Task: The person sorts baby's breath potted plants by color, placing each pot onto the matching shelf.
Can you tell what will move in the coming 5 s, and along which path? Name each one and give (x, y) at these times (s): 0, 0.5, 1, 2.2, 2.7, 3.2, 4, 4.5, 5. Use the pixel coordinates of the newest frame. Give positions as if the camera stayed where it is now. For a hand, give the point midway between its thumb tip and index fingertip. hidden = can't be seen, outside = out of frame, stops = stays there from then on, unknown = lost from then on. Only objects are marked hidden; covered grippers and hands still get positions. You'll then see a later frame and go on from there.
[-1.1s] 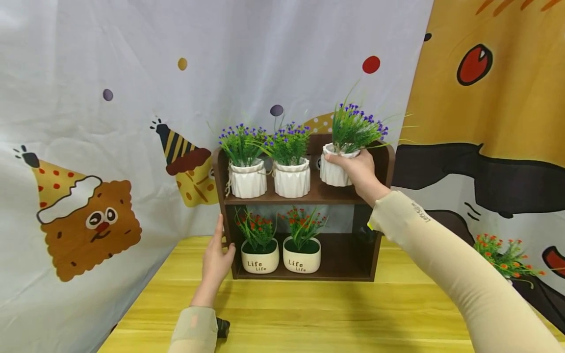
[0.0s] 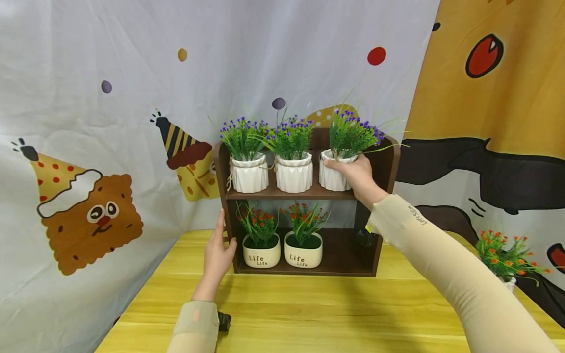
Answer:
right hand: (343, 153) (344, 154) (353, 157) (522, 160) outside outside (522, 273) (499, 267) (498, 267)

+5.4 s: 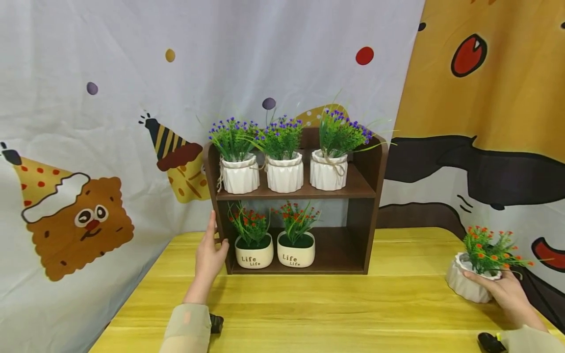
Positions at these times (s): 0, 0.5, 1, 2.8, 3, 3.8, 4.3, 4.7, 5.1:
white ribbed pot with orange flowers: (475, 271) (475, 271) (472, 268) hidden hidden (396, 259) (377, 262) (363, 262) (355, 257)

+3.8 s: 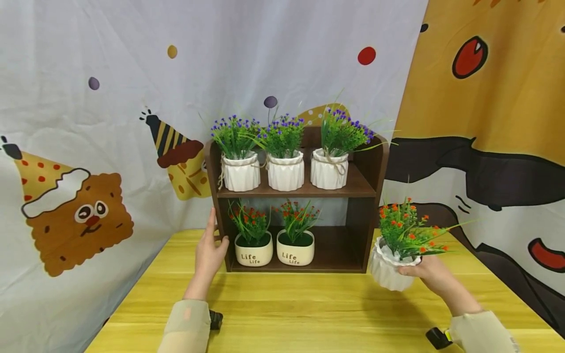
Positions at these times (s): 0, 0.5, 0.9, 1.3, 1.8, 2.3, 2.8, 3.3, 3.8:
white ribbed pot with orange flowers: (395, 258) (377, 261) (362, 260) (354, 255) (350, 251) (344, 247) (340, 245) stops
right hand: (400, 257) (380, 261) (365, 261) (358, 258) (350, 249) (344, 244) (345, 240) (339, 238) (337, 238)

